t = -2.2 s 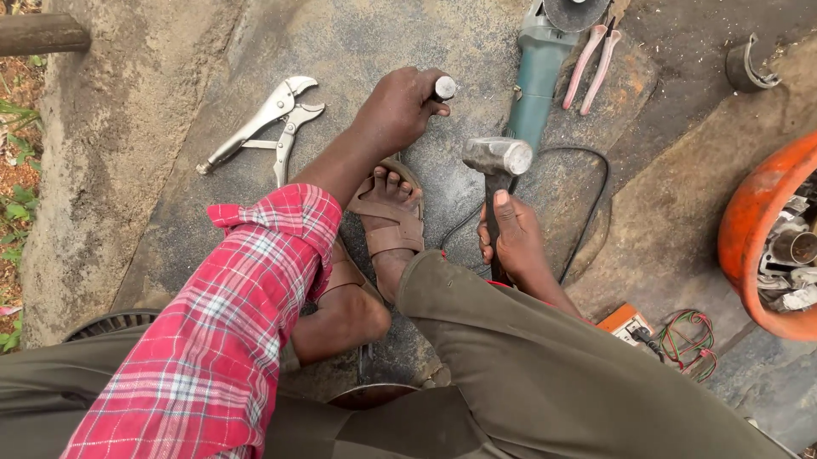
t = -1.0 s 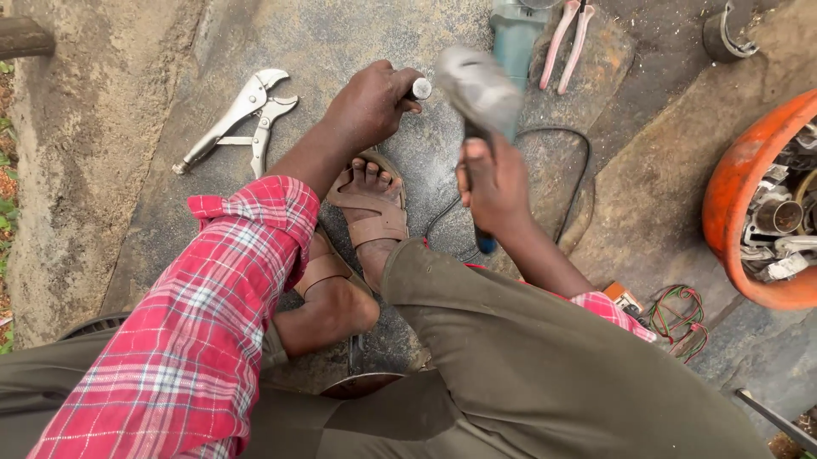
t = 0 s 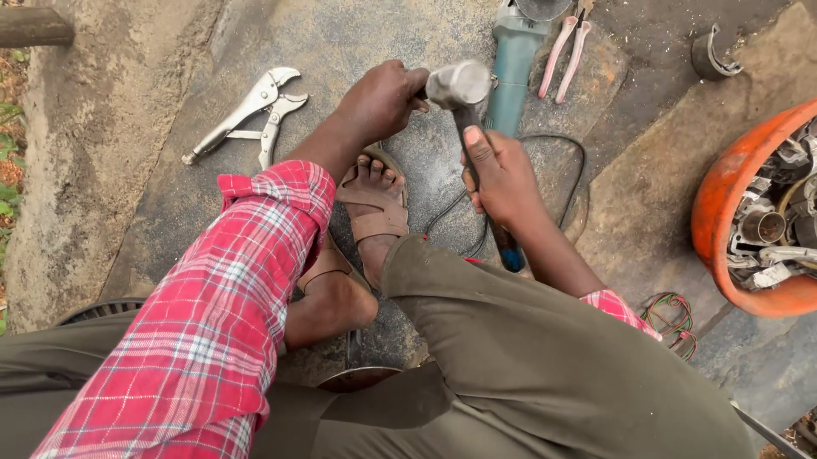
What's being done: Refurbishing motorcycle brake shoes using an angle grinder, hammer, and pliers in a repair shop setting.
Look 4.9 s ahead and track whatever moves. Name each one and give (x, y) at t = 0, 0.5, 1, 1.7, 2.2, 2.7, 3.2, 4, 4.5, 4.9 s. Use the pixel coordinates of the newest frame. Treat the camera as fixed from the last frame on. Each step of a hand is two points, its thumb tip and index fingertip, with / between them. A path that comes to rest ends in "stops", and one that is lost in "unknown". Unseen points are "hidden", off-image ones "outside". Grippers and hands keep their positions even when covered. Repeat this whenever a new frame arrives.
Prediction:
small sledge hammer with black handle: (470, 125) (497, 110) (478, 123) (545, 111) (489, 151) (455, 123) (450, 114) stops
round steel chisel: (424, 92) (428, 79) (425, 88) (429, 99) (375, 60) (380, 96) (425, 115) (401, 115) (395, 120) (394, 130)
curved aluminium brake shoe: hidden hidden hidden hidden (383, 112) (391, 104) (462, 158) (489, 193) (489, 192) (496, 210)
left hand: (426, 103)/(423, 94) (426, 94)/(424, 84) (428, 107)/(428, 86) (426, 111)/(433, 92) (396, 69)/(392, 59) (384, 119)/(367, 104) (466, 140)/(457, 121) (448, 131)/(444, 130) (439, 141)/(434, 130) (438, 142)/(439, 128)
right hand: (471, 129)/(467, 166) (493, 116)/(480, 154) (482, 131)/(460, 162) (528, 145)/(495, 159) (476, 168)/(472, 191) (442, 171)/(465, 138) (471, 144)/(475, 118) (489, 169)/(475, 152) (488, 175)/(488, 153) (496, 176)/(476, 165)

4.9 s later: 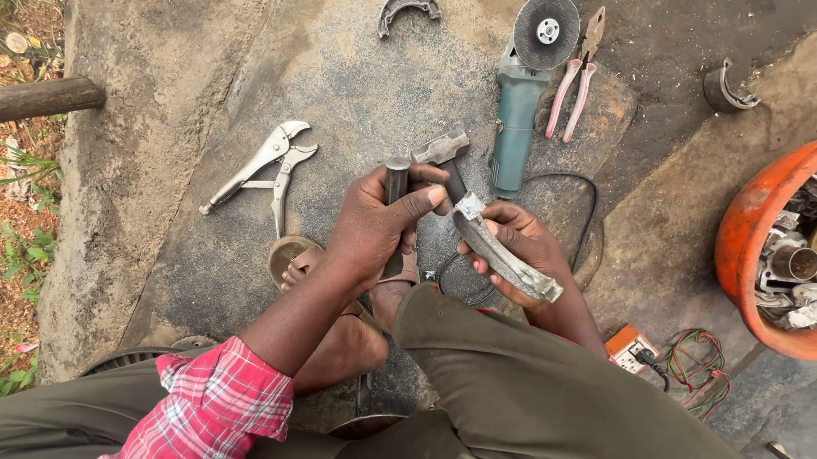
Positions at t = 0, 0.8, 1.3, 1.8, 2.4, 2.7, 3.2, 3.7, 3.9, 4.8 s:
round steel chisel: (396, 185) (441, 212) hidden hidden hidden hidden hidden hidden hidden hidden
curved aluminium brake shoe: (502, 255) (452, 261) (414, 253) (395, 230) (402, 230) (402, 229) (404, 230) (370, 228) (373, 229) (367, 214)
pink-handled pliers: (577, 79) (577, 79) (571, 108) (486, 210) (478, 204) (479, 204) (479, 213) (482, 209) (465, 220) (414, 193)
left hand: (438, 196)/(441, 180) (438, 262)/(452, 231) (427, 225)/(434, 212) (406, 243)/(389, 173) (402, 238)/(379, 174) (401, 236)/(373, 170) (405, 232)/(369, 182) (378, 237)/(380, 178) (386, 238)/(387, 177) (381, 220)/(361, 145)
right hand: (500, 223)/(480, 211) (561, 110)/(593, 89) (563, 121)/(567, 111) (533, 253)/(504, 215) (532, 236)/(514, 189) (521, 237)/(512, 191) (511, 240)/(512, 233) (515, 255)/(489, 213) (496, 254)/(477, 224) (422, 231)/(428, 193)

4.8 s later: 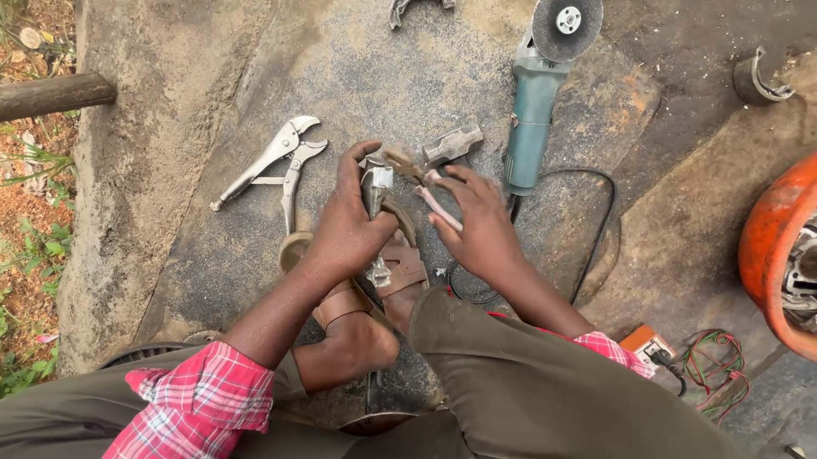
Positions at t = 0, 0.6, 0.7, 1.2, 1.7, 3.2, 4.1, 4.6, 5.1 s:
round steel chisel: hidden (405, 225) (363, 251) (212, 272) (215, 285) (463, 256) hidden hidden hidden
curved aluminium brake shoe: (375, 210) (566, 199) (665, 97) hidden hidden hidden hidden hidden hidden
pink-handled pliers: (424, 187) (419, 211) stops
curved aluminium brake shoe: (416, 4) (416, 4) (416, 4) hidden hidden outside (344, 112) (277, 215) (357, 238)
silver locking pliers: (278, 161) (278, 161) (278, 161) (278, 161) (278, 161) hidden (292, 153) (343, 201) (521, 229)
left hand: (390, 217)/(371, 141) (449, 248)/(367, 192) (408, 262)/(333, 208) (249, 279)/(218, 247) (244, 288)/(224, 257) (411, 9)/outside (320, 209)/(291, 196) (324, 243)/(309, 248) (386, 239)/(378, 224)
right hand: (430, 228)/(436, 190) (559, 209)/(541, 198) (664, 106)/(636, 105) (595, 205)/(597, 189) (472, 295)/(473, 285) (451, 261)/(465, 253) (429, 278)/(441, 264) (399, 261)/(392, 212) (495, 293)/(461, 195)

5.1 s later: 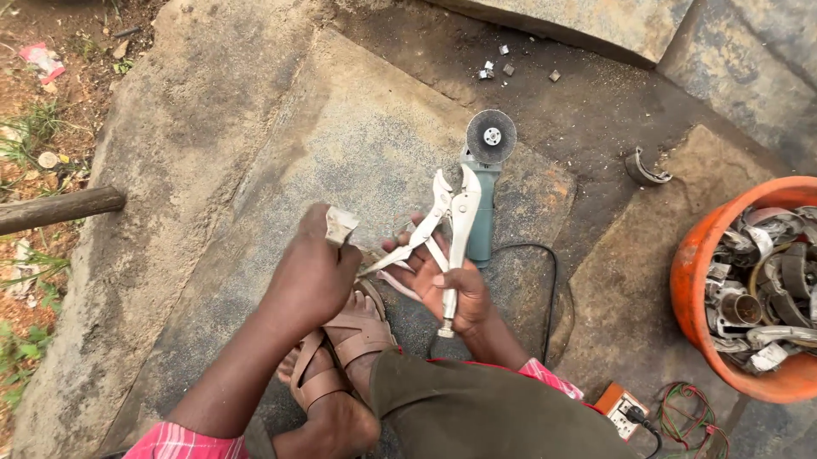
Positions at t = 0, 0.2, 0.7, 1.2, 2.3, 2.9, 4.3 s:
curved aluminium brake shoe: (340, 227) (359, 190) (377, 166) (381, 172) (313, 130) (313, 130) (374, 172)
silver locking pliers: (449, 229) (427, 249) (403, 231) (399, 219) (352, 191) (349, 191) (405, 224)
left hand: (358, 253)/(352, 243) (348, 211)/(338, 191) (352, 183)/(352, 169) (366, 182)/(365, 168) (295, 146)/(313, 156) (297, 147)/(312, 151) (372, 183)/(380, 182)
right hand: (441, 287)/(412, 220) (444, 310)/(413, 270) (418, 292)/(391, 261) (399, 275)/(396, 262) (418, 263)/(433, 251) (404, 269)/(426, 250) (400, 296)/(379, 246)

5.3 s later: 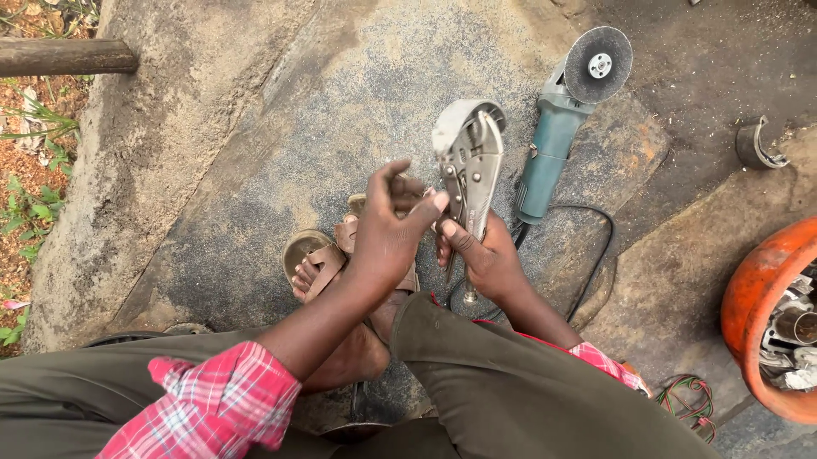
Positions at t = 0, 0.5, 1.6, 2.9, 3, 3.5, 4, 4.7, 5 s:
curved aluminium brake shoe: (462, 115) (557, 56) (480, 88) (387, 152) (376, 144) (387, 157) (456, 87) (490, 58) (457, 76)
silver locking pliers: (472, 179) (507, 136) (474, 155) (405, 217) (417, 216) (418, 211) (461, 156) (479, 140) (461, 150)
left hand: (442, 200)/(414, 169) (413, 242)/(436, 252) (457, 286)/(450, 295) (380, 154)/(386, 142) (375, 154)/(382, 143) (383, 153)/(392, 150) (459, 308)/(439, 273) (409, 241)/(416, 283) (411, 247)/(432, 260)
right hand: (448, 224)/(443, 214) (448, 168)/(454, 147) (442, 229)/(424, 162) (435, 264)/(411, 209) (437, 265)/(415, 216) (417, 257)/(417, 242) (422, 199)/(424, 169) (420, 170)/(428, 144) (410, 188)/(417, 167)

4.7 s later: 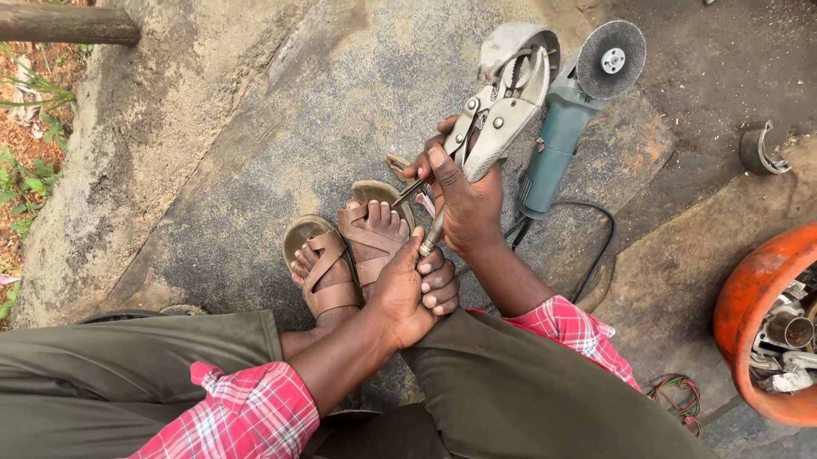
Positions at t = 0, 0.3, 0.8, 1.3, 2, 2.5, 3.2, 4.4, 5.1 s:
curved aluminium brake shoe: (513, 42) (477, 59) (427, 109) (441, 112) (442, 101) (439, 116) (490, 51) (575, 56) (470, 91)
silver locking pliers: (494, 128) (474, 138) (439, 172) (447, 181) (445, 182) (444, 181) (478, 130) (522, 140) (461, 162)
left hand: (415, 228)/(421, 270) (417, 235)/(436, 249) (386, 151)/(383, 95) (409, 146)/(416, 99) (406, 134)/(415, 93) (408, 146)/(414, 106) (477, 288)/(380, 202) (412, 233)/(439, 263) (463, 262)/(439, 207)
right hand: (434, 155)/(442, 129) (422, 173)/(430, 152) (411, 203)/(420, 181) (426, 213)/(423, 181) (419, 218)/(424, 187) (417, 221)/(419, 185) (431, 164)/(436, 146) (457, 156)/(464, 132) (411, 189)/(423, 170)

